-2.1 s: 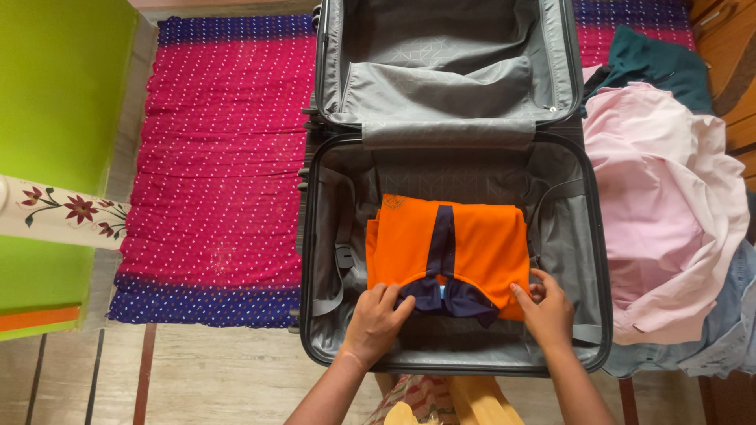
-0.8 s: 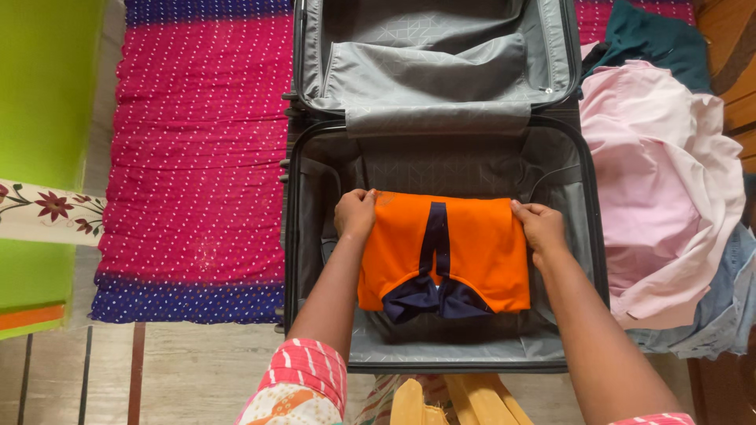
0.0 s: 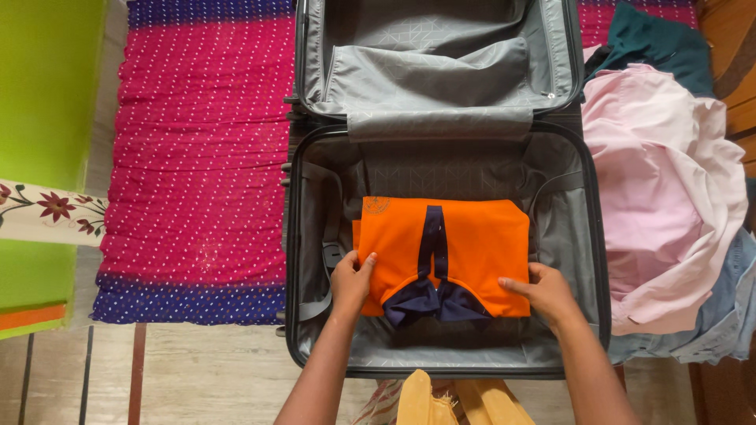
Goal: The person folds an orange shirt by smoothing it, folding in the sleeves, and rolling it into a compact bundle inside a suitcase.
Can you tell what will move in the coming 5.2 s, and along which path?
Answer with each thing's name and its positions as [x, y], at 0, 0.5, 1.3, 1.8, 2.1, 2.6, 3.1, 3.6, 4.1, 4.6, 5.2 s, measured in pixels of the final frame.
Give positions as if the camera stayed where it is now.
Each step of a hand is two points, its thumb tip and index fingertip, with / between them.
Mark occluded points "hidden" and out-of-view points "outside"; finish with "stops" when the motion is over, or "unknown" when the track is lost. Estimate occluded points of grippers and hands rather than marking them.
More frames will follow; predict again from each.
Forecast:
left hand: [374, 254]/[365, 266] [380, 281]/[362, 270] [403, 308]/[399, 298] [406, 283]/[392, 282] [402, 293]/[401, 285] [387, 312]/[398, 282] [402, 316]/[389, 284] [401, 310]/[391, 281] [371, 215]/[358, 209] [357, 214]/[354, 214] [390, 225]/[357, 224]
right hand: [501, 281]/[508, 273] [509, 297]/[518, 281] [459, 311]/[455, 299] [451, 286]/[466, 288] [433, 300]/[428, 285] [433, 268]/[441, 275] [456, 308]/[475, 301] [448, 304]/[447, 291] [507, 226]/[526, 213] [493, 226]/[506, 218] [479, 216]/[503, 215]

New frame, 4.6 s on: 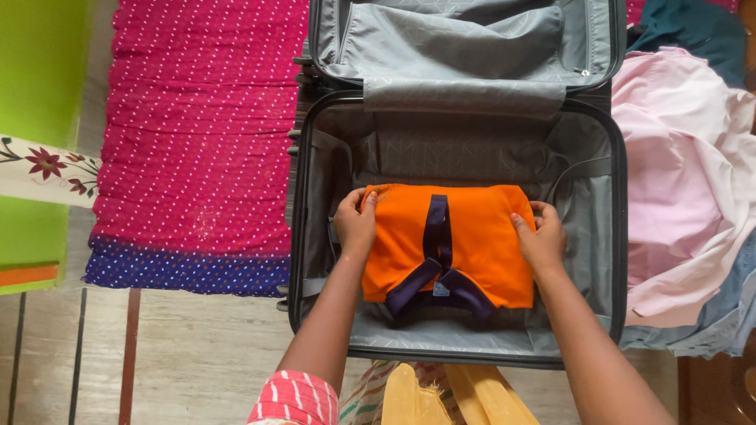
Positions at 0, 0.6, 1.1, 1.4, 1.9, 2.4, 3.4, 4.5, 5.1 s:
orange polo shirt with navy collar: [448, 246] [453, 246] [454, 255] [474, 231] [467, 218] [453, 233] [446, 223] [454, 252] [480, 264]
left hand: [373, 195]/[368, 193] [410, 210]/[371, 204] [410, 240]/[406, 221] [413, 228]/[416, 195] [399, 244]/[408, 227] [394, 255]/[392, 231] [392, 208]/[360, 213] [372, 224]/[382, 228] [389, 228]/[375, 201]
right hand: [515, 218]/[529, 210] [504, 206]/[527, 206] [504, 248]/[498, 230] [534, 235]/[531, 204] [528, 245]/[517, 225] [507, 264]/[505, 249] [495, 211]/[521, 212] [540, 226]/[516, 231] [655, 284]/[549, 289]

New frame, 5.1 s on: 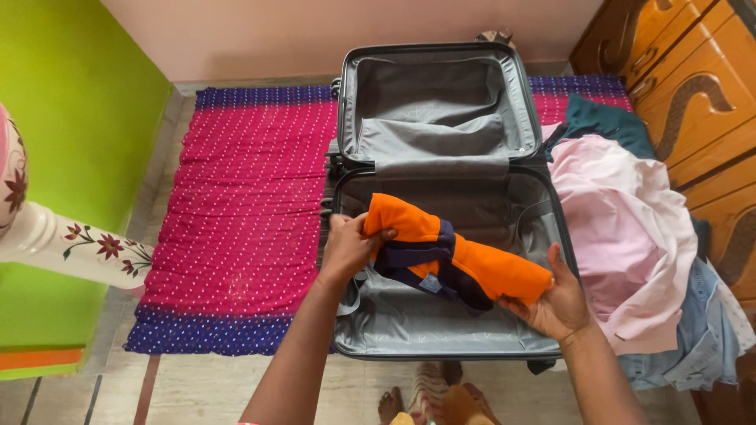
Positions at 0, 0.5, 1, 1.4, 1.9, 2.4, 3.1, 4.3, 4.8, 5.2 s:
orange polo shirt with navy collar: [452, 253] [459, 245] [468, 250] [468, 291] [476, 307] [501, 323] [552, 280] [535, 337] [525, 332] [543, 351]
left hand: [390, 234]/[380, 220] [382, 204]/[385, 187] [377, 187]/[374, 175] [391, 193]/[392, 180] [439, 188]/[436, 174] [543, 189]/[502, 153] [565, 258]/[534, 212] [556, 318]/[543, 250] [543, 320]/[544, 255] [529, 333]/[554, 265]
right hand: [560, 247]/[501, 266] [537, 306]/[519, 291] [559, 311]/[552, 264] [613, 273]/[502, 275] [508, 264]/[451, 264] [505, 318]/[479, 275] [570, 267]/[564, 228] [594, 292]/[583, 267] [586, 264]/[591, 237] [597, 333]/[542, 254]

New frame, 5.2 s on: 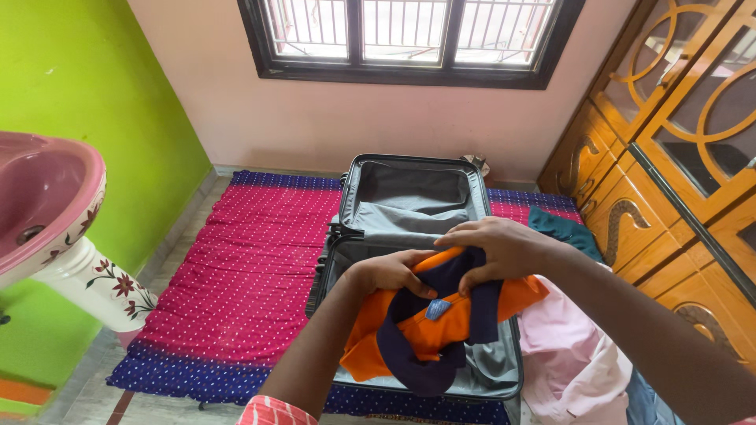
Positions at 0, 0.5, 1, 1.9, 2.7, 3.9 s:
orange polo shirt with navy collar: [439, 312] [460, 297] [486, 272] [473, 296] [422, 309] [407, 274]
left hand: [431, 299]/[454, 263] [437, 282]/[449, 245] [399, 296]/[425, 277] [428, 271]/[426, 262] [384, 284]/[376, 281] [386, 238]/[379, 240]
right hand: [465, 291]/[437, 243] [464, 279]/[459, 264] [496, 252]/[496, 248] [499, 281]/[486, 267] [452, 278]/[449, 285] [459, 261]/[458, 261]

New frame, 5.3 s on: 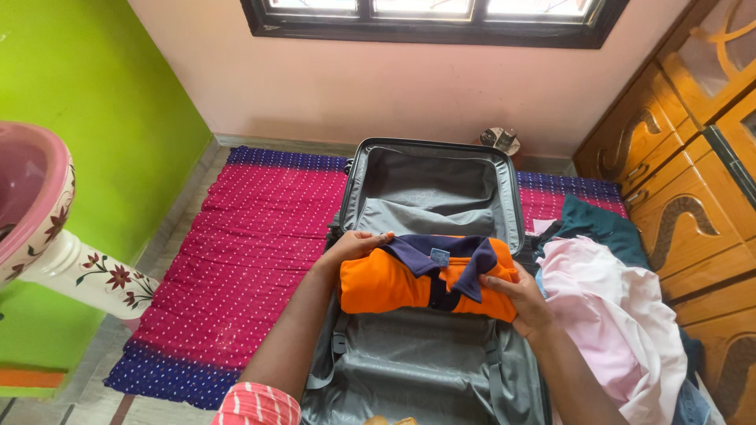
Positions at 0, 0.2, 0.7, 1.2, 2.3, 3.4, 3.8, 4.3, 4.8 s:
orange polo shirt with navy collar: [428, 276] [432, 275] [438, 263] [428, 219] [407, 182] stops
left hand: [389, 236]/[390, 246] [388, 242]/[400, 257] [345, 241]/[377, 247] [380, 208]/[368, 192] [375, 172]/[360, 154] [368, 175]/[372, 151] [378, 175]/[380, 163] [384, 193]/[384, 169] [388, 192]/[386, 166]
right hand: [483, 277]/[483, 258] [494, 271]/[490, 250] [499, 259]/[497, 238] [471, 215]/[480, 199] [434, 183]/[444, 172] [432, 182]/[440, 178] [436, 185]/[442, 183] [437, 187]/[438, 186] [437, 178]/[447, 164]

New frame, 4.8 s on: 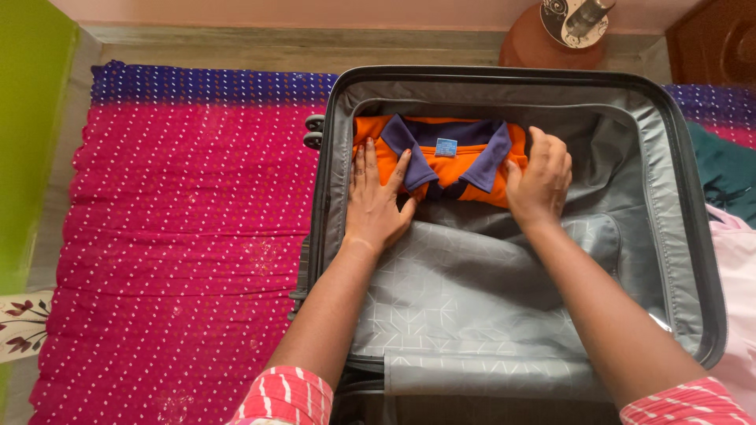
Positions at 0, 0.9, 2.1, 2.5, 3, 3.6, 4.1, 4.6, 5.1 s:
orange polo shirt with navy collar: [439, 158] [438, 161] [435, 139] stops
left hand: [413, 199]/[406, 147] [412, 203]/[407, 155] [436, 254]/[419, 200] [440, 287]/[421, 232] [447, 364]/[420, 307] outside/[437, 411] outside outside outside
right hand: [510, 162]/[533, 130] [467, 194]/[474, 174] [468, 240]/[488, 198] [484, 277]/[506, 235] [492, 342]/[514, 293] [516, 421]/[535, 365] outside outside outside

